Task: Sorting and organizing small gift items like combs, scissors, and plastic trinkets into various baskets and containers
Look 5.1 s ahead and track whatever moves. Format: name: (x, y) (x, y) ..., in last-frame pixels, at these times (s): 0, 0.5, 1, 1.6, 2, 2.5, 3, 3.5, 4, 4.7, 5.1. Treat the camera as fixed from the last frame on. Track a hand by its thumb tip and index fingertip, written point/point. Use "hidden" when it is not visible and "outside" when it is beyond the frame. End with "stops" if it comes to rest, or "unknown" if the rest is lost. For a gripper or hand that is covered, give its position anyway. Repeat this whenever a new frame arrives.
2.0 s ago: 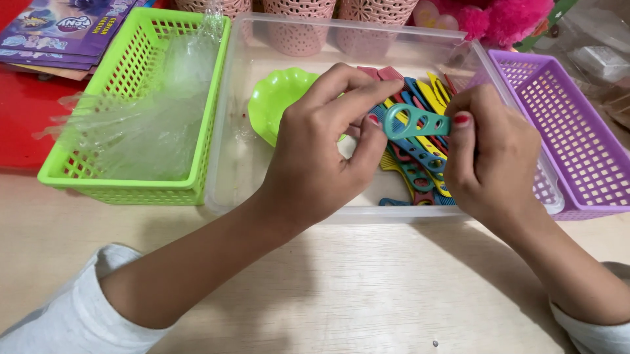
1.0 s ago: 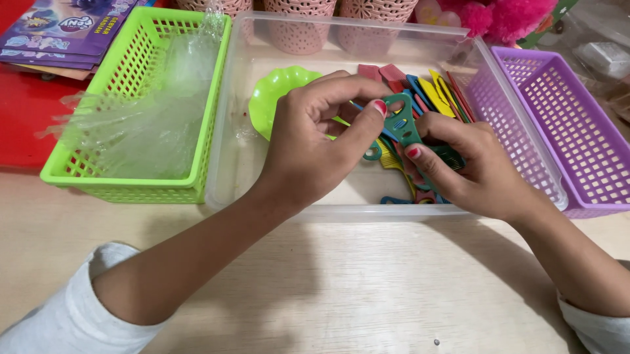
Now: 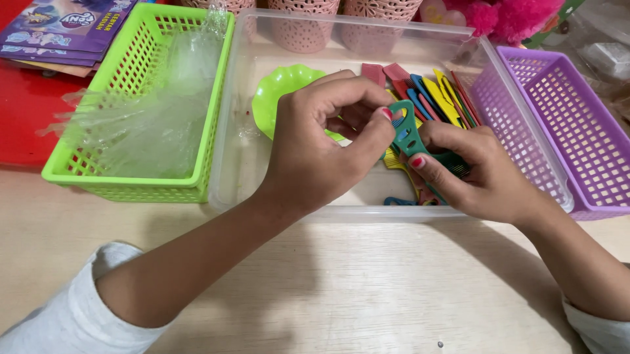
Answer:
dark green comb: (420, 149) (423, 151) (421, 152) (416, 151) (414, 144) (413, 143) (408, 151) (395, 152) (400, 153) (398, 155) (413, 143)
left hand: (383, 114)/(395, 121) (385, 112)/(372, 133) (379, 107)/(364, 144) (370, 127)/(369, 130) (369, 109)/(381, 105) (365, 102)/(373, 106) (363, 131)/(368, 132) (370, 147)/(361, 141) (365, 143)/(364, 149) (353, 143)/(366, 149) (370, 127)/(399, 104)
right hand: (414, 157)/(425, 175) (413, 159)/(428, 176) (413, 164)/(431, 179) (409, 162)/(429, 173) (412, 155)/(428, 167) (419, 159)/(427, 162) (416, 160)/(411, 150) (412, 166)/(414, 168) (413, 167)/(414, 167) (410, 170)/(417, 174) (420, 150)/(433, 165)

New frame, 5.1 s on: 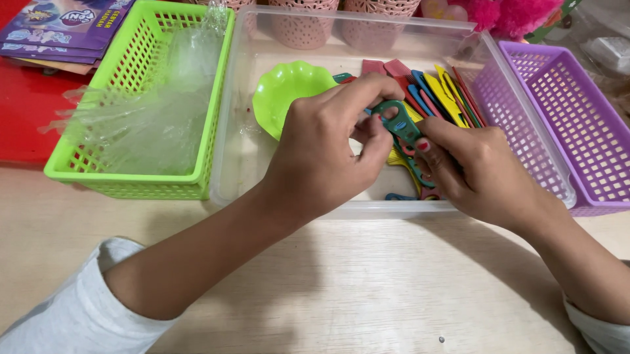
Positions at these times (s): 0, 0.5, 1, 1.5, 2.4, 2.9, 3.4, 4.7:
dark green comb: (414, 139) (407, 148) (402, 150) (397, 150) (409, 139) (415, 133) (413, 134) (417, 143)
left hand: (370, 123)/(400, 99) (363, 132)/(383, 127) (364, 140)/(376, 137) (368, 143)/(373, 143) (369, 118)/(396, 106) (377, 100)/(400, 94) (390, 103)/(397, 95) (392, 118)/(396, 111)
right hand: (421, 146)/(434, 161) (424, 159)/(428, 164) (414, 164)/(421, 168) (413, 165)/(426, 174) (418, 149)/(436, 166) (420, 145)/(434, 164) (420, 145)/(434, 164) (411, 149)/(409, 101)

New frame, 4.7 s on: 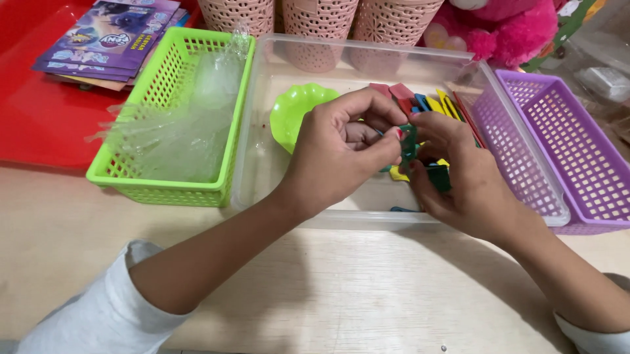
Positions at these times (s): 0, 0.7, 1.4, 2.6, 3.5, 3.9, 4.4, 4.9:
dark green comb: (423, 160) (385, 134) (326, 107) (459, 41) (463, 135) (488, 115) (525, 110) (518, 121)
clear plastic sleeve: hidden hidden hidden outside (408, 116) (415, 104) (435, 91) (457, 91)
left hand: (400, 137)/(404, 131) (285, 125)/(263, 90) (158, 106)/(198, 92) (216, 28)/(228, 53) (407, 141)/(414, 132) (401, 145)/(390, 142) (400, 146)/(384, 144) (375, 160)/(363, 137)
right hand: (417, 166)/(416, 123) (319, 140)/(303, 142) (229, 126)/(225, 77) outside (421, 117)/(416, 126) (442, 86)/(449, 114) (498, 62)/(489, 83) (558, 50)/(546, 74)

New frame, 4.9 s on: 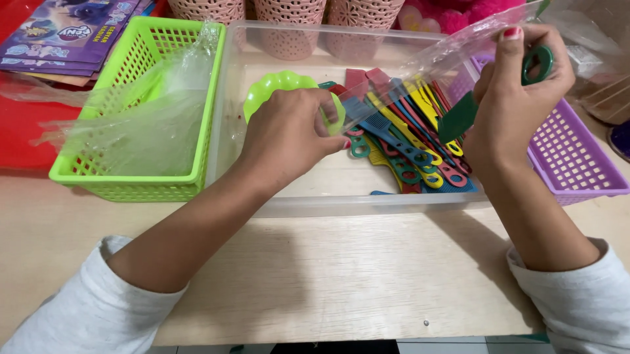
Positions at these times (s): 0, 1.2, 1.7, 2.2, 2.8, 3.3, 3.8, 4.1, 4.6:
dark green comb: (482, 98) (462, 100) (457, 105) (470, 103) (454, 105) (418, 107) (463, 103) (449, 77) (448, 62)
clear plastic sleeve: (423, 71) (394, 102) (383, 108) (393, 108) (372, 113) (344, 114) (347, 119) (346, 115) (335, 111)
left hand: (348, 144)/(335, 122) (373, 151)/(376, 117) (375, 145)/(381, 127) (365, 164)/(362, 170) (375, 137)/(379, 115) (359, 112)/(354, 111) (359, 116)/(359, 115) (353, 113)/(354, 114) (343, 111)/(344, 108)
right hand: (515, 25)/(506, 50) (457, 49)/(449, 72) (429, 68)/(424, 84) (465, 49)/(456, 71) (428, 61)/(423, 77) (428, 119)/(391, 106) (499, 46)/(469, 60) (509, 36)/(493, 54) (511, 55)/(501, 55)

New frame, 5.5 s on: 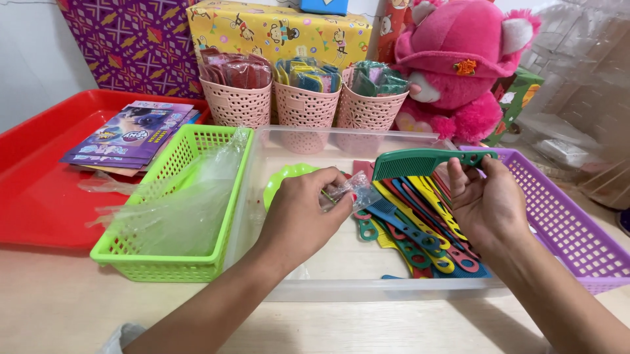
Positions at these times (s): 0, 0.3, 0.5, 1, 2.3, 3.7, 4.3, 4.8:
dark green comb: (433, 161) (430, 163) (430, 161) (431, 165) (435, 170) (432, 182) (401, 195) (395, 184)
clear plastic sleeve: (343, 197) (346, 200) (346, 200) (347, 201) (354, 206) (353, 216) (356, 215) (358, 206)
left hand: (347, 197)/(347, 199) (350, 199)/(350, 199) (351, 201)/(351, 198) (351, 200)/(350, 203) (366, 209)/(358, 209) (369, 231)/(366, 219) (369, 231)/(363, 221) (364, 219)/(369, 214)
right hand: (478, 157)/(473, 157) (476, 155)/(467, 152) (479, 155)/(473, 155) (484, 154)/(473, 157) (489, 150)/(481, 152) (489, 164)/(478, 136) (465, 166)/(445, 163) (464, 169)/(451, 146)

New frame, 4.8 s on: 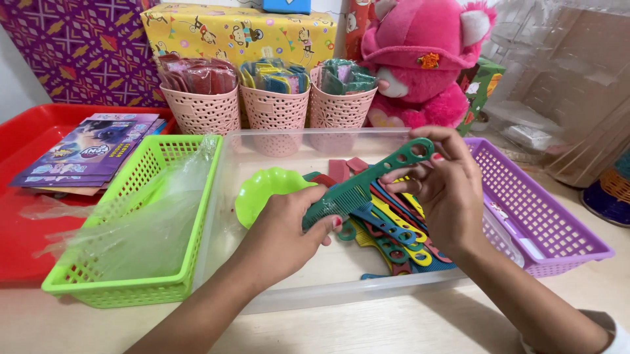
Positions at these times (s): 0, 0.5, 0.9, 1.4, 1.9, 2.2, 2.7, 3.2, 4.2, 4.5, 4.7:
dark green comb: (364, 183) (353, 187) (343, 198) (346, 199) (354, 201) (358, 201) (358, 201) (362, 202) (373, 188) stops
clear plastic sleeve: (330, 207) (320, 213) (308, 219) (310, 219) (316, 221) (318, 222) (318, 222) (322, 222) (332, 217) stops
small pink label card: hidden hidden hidden hidden (471, 180) (472, 170) (474, 166) (491, 157) (367, 190) (353, 204) (346, 207)
left hand: (336, 220)/(341, 215) (329, 218)/(330, 221) (322, 227)/(328, 224) (322, 228)/(326, 233) (330, 231)/(331, 235) (331, 232)/(337, 227) (331, 232)/(337, 227) (335, 230)/(336, 233) (348, 233)/(349, 204) (348, 231)/(353, 202) (339, 224)/(351, 196)
right hand: (429, 163)/(416, 141) (462, 127)/(436, 128) (500, 209)/(463, 186) (491, 203)/(465, 185) (488, 178)/(476, 170) (486, 168)/(477, 168) (489, 156)/(480, 165) (501, 145)/(485, 147) (388, 197)/(403, 194) (376, 204)/(384, 205) (386, 199)/(391, 191)

